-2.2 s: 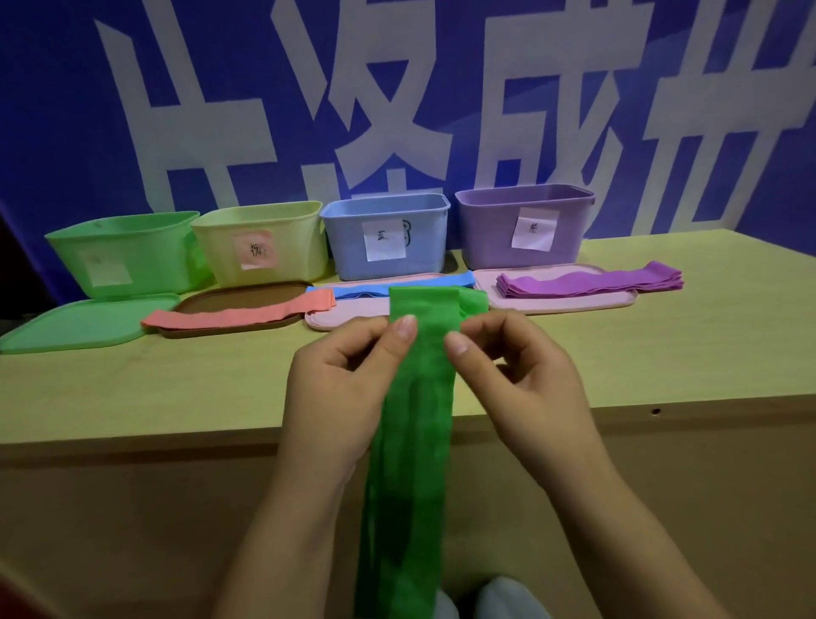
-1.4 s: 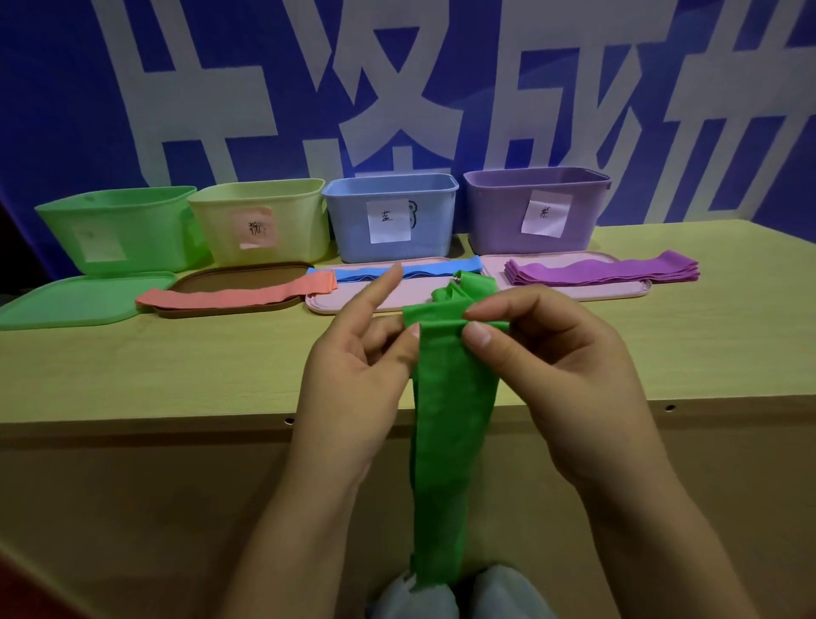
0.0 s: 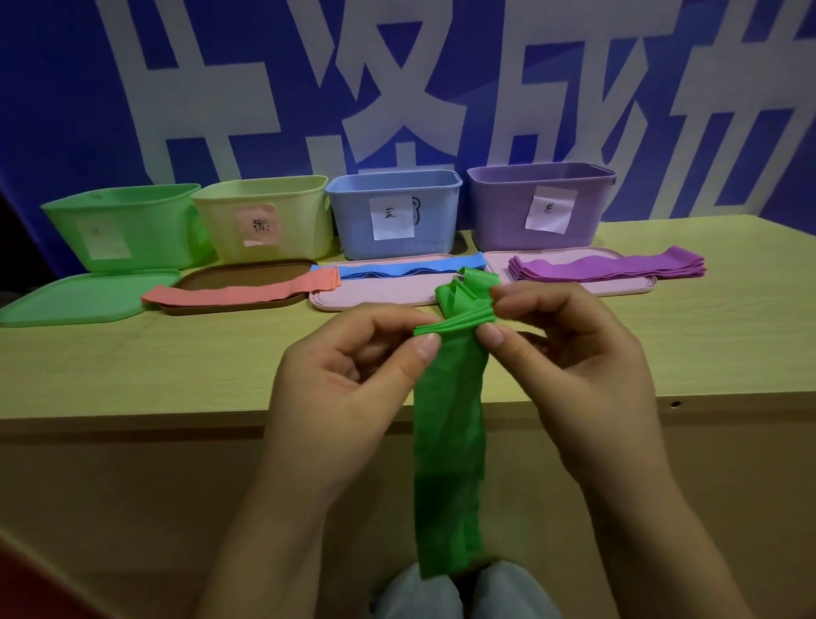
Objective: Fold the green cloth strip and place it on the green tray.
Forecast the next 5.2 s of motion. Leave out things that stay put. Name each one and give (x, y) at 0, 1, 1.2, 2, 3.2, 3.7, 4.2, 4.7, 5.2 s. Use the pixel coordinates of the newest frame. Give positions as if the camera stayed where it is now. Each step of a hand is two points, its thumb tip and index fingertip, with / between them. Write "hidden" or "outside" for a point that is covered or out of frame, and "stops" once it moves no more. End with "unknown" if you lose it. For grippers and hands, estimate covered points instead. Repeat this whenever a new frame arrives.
stack of green cloth strips: (450, 440) (445, 465) (445, 475) (446, 464) (382, 417) (374, 418) (381, 394) (380, 413) (386, 382)
left hand: (452, 344)/(449, 324) (438, 379)/(442, 322) (427, 383)/(435, 322) (431, 366)/(431, 285) (356, 264)/(370, 244) (364, 253)/(374, 231) (353, 248)/(363, 222) (336, 233)/(347, 215) (378, 233)/(383, 208)
right hand: (471, 334)/(497, 313) (465, 352)/(460, 342) (453, 364)/(464, 354) (462, 356)/(489, 311) (416, 430)/(414, 402) (412, 417)/(412, 407) (409, 419)/(418, 441) (405, 417)/(429, 405) (398, 407)/(375, 376)

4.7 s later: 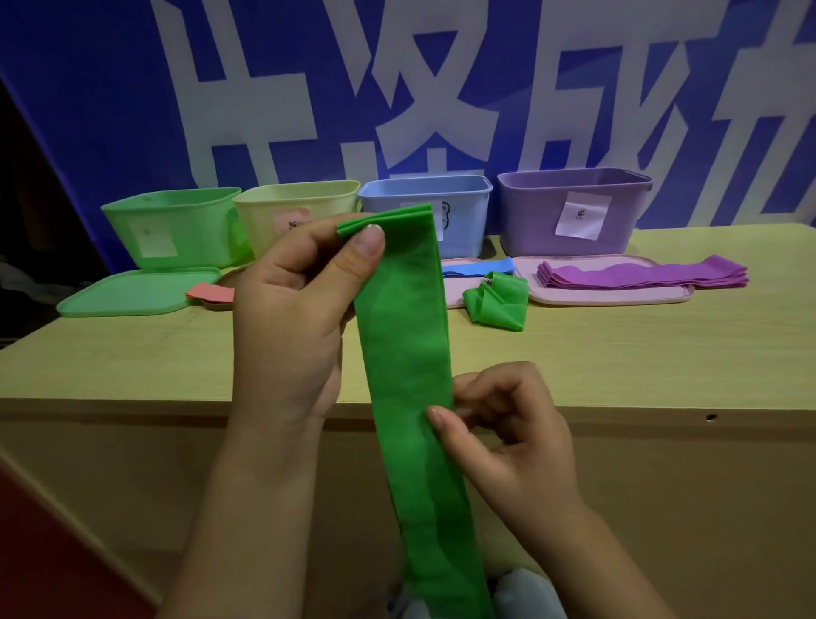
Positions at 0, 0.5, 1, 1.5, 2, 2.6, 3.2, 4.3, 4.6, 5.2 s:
stack of green cloth strips: (413, 406) (420, 377) (394, 385) (401, 404) (408, 390) (397, 389) (407, 373) (412, 404) (425, 417) (454, 405)
single green cloth strip: (497, 301) (497, 301) (497, 301) (487, 301) (492, 263) (498, 257) (456, 356) (464, 404) (455, 411) (473, 403)
left hand: (378, 236)/(390, 219) (418, 237)/(424, 213) (384, 270)/(389, 254) (389, 293)/(370, 255) (386, 305)/(399, 281) (367, 297)/(385, 286) (416, 305)/(428, 281) (424, 301)/(436, 296) (448, 311)/(455, 308) (438, 332)/(436, 260)
right hand: (436, 413)/(459, 402) (430, 403)/(408, 371) (408, 450)/(395, 446) (486, 313)/(502, 283) (509, 240)/(513, 241) (532, 194)/(510, 190) (473, 291)/(481, 280) (457, 346)/(458, 343) (477, 312)/(476, 304) (473, 323)/(470, 321)

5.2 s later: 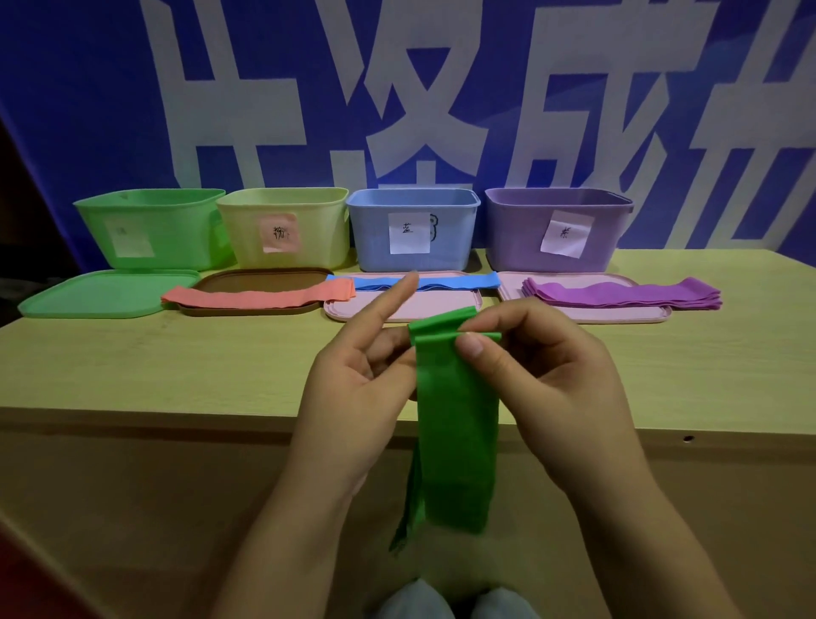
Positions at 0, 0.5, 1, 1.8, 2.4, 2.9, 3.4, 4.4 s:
stack of green cloth strips: (440, 428) (466, 467) (451, 443) (453, 471) (473, 473) (467, 466) (436, 475) (428, 436)
single green cloth strip: (462, 431) (473, 470) hidden hidden hidden hidden hidden hidden
left hand: (425, 350)/(425, 278) (431, 347)/(453, 296) (453, 356)/(464, 303) (440, 360)/(464, 331) (441, 356)/(461, 350) (437, 365)/(462, 364) (438, 358)/(452, 311) (450, 329)/(459, 299)
right hand: (462, 344)/(459, 343) (470, 341)/(470, 339) (464, 342)/(460, 339) (476, 354)/(471, 327) (481, 354)/(475, 337) (477, 360)/(467, 353) (445, 394)/(466, 323) (468, 404)/(487, 370)

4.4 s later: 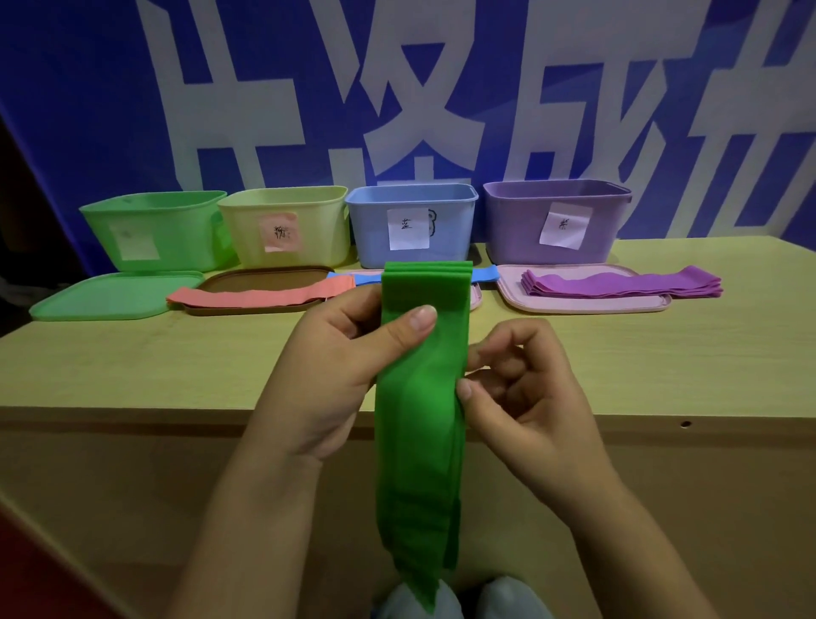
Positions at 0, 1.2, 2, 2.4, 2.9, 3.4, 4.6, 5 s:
stack of green cloth strips: (421, 421) (441, 407) (397, 379) (369, 317) (389, 315) (390, 312) (304, 292) (196, 276)
left hand: (440, 318)/(449, 288) (436, 308)/(454, 282) (409, 251)/(421, 231) (350, 170)/(353, 154) (372, 166)/(380, 149) (379, 160)/(384, 146) (241, 135)/(243, 132) (91, 230)/(96, 219)
right hand: (460, 390)/(477, 356) (465, 394)/(476, 415) (391, 459)/(375, 440) (406, 442)/(429, 420) (410, 413)/(426, 409) (401, 403)/(420, 404) (359, 400)/(355, 398) (298, 294)/(289, 293)

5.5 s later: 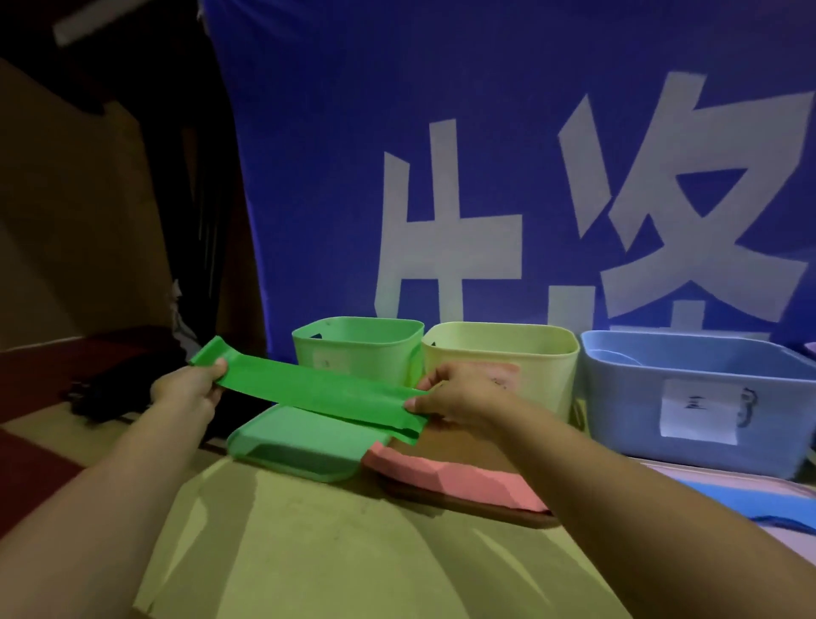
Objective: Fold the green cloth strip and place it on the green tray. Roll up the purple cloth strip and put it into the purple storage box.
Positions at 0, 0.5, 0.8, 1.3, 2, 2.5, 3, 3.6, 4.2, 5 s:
stack of green cloth strips: (312, 389) (317, 426) (318, 431) (345, 456) stops
left hand: (230, 365)/(217, 366) (252, 415)/(224, 413) (248, 418)/(225, 411) (383, 390)/(365, 362) outside outside outside outside unknown
right hand: (405, 405)/(417, 391) (395, 422)/(399, 418) (396, 427)/(403, 415) (438, 402)/(455, 389) outside outside outside unknown

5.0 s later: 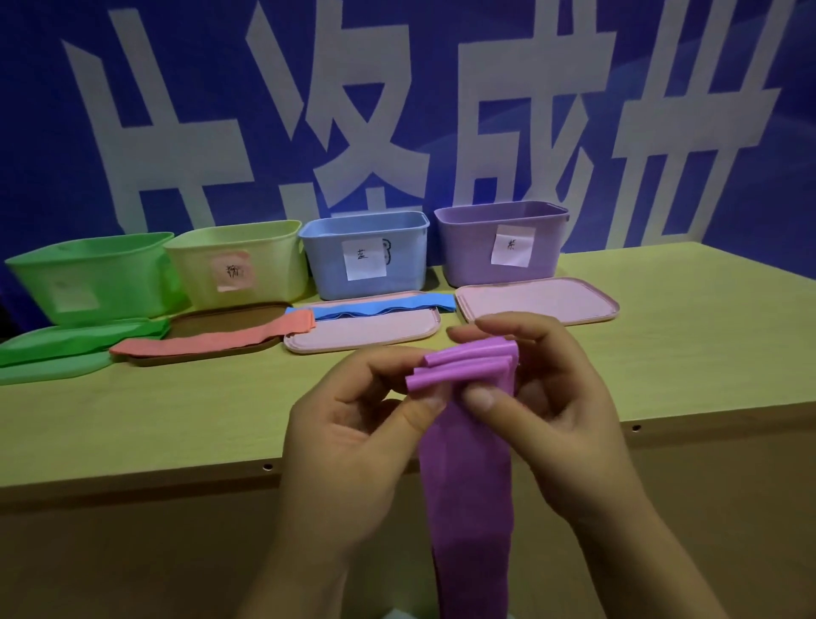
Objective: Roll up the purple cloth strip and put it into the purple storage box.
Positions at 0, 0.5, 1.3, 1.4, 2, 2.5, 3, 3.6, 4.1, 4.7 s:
stack of purple cloth strips: (467, 479) (457, 470) (475, 485) (479, 489) (453, 490) (439, 460) (448, 490) (464, 466) (456, 488) (457, 507)
left hand: (449, 396)/(454, 352) (438, 373)/(434, 335) (446, 407)/(465, 382) (452, 412)/(460, 382) (418, 383)/(430, 373) (402, 363)/(415, 362) (420, 375)/(434, 375) (441, 385)/(457, 386) (432, 423)/(451, 402) (432, 423)/(449, 411)
right hand: (459, 400)/(466, 328) (454, 409)/(498, 360) (467, 418)/(481, 385) (464, 414)/(474, 386) (455, 418)/(468, 413) (449, 409)/(464, 364) (447, 408)/(450, 397) (452, 401)/(493, 377) (451, 424)/(456, 389) (458, 431)/(460, 413)

